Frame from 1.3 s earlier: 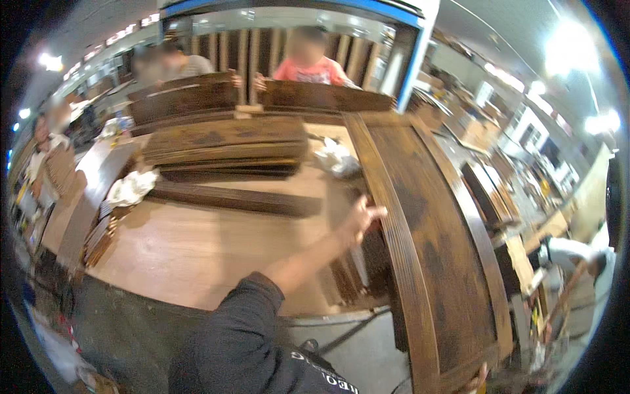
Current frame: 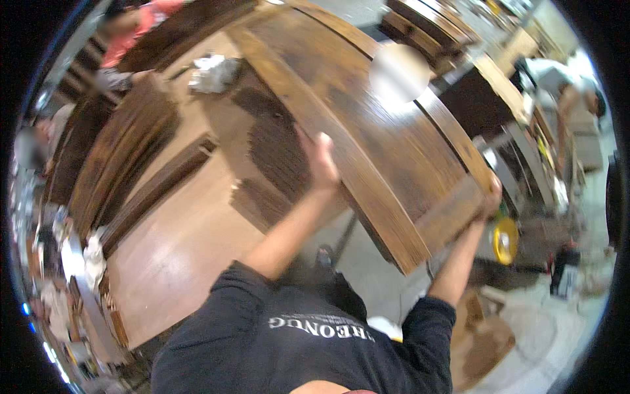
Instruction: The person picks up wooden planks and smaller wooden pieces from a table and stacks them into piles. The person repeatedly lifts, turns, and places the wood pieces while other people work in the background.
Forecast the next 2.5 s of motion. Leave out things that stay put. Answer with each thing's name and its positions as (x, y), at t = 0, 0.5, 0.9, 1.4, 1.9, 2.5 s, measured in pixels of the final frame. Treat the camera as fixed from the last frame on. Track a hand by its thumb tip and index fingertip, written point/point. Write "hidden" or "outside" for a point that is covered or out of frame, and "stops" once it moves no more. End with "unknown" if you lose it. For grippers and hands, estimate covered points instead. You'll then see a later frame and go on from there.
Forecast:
large framed dark wooden panel: (362, 128) (316, 71) stops
bundle of long brown wooden slats: (87, 291) (87, 291) (87, 291) (87, 291) (101, 307) (100, 313)
left hand: (327, 135)/(311, 121) (186, 218)/(174, 212) (169, 286)/(157, 281) (139, 335)/(131, 339) (132, 343)/(121, 352) (130, 351)/(118, 355)
right hand: (493, 180)/(486, 170) (324, 237)/(327, 240) (216, 242)/(225, 249) (198, 252)/(207, 253) (138, 317)/(145, 319) (145, 324)/(150, 325)

